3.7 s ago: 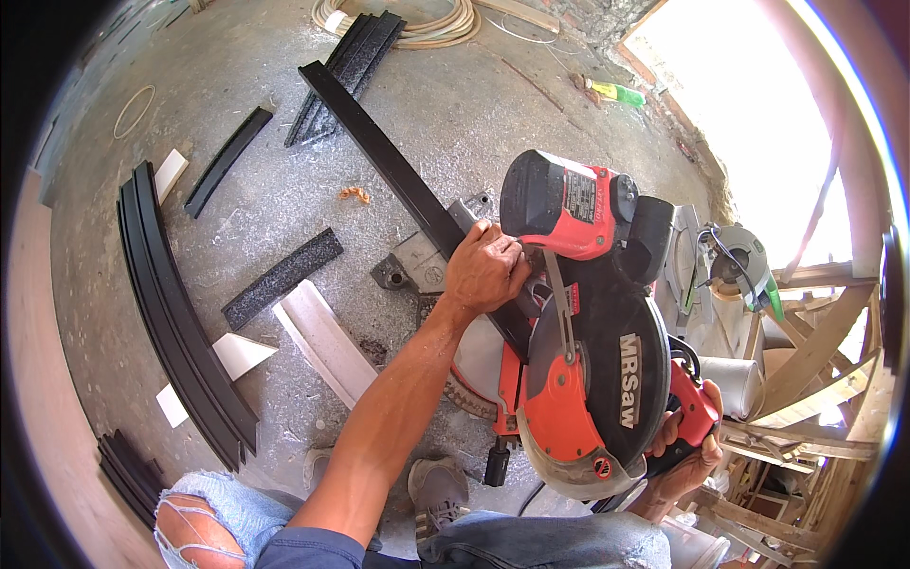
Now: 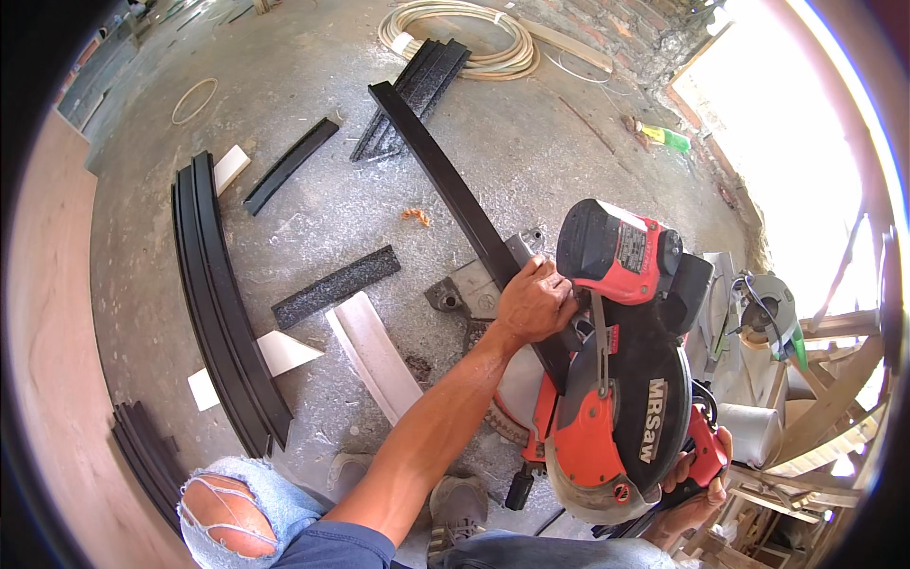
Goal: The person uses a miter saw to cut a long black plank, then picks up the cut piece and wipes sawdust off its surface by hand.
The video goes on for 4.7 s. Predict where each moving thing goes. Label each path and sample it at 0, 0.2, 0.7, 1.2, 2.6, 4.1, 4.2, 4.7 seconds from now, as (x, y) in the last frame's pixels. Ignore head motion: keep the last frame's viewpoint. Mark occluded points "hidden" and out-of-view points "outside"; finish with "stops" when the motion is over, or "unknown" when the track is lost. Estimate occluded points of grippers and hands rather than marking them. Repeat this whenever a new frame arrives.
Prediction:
long black plank: (476, 226) (477, 225) (476, 226) (476, 224) (467, 208) (473, 216) stops

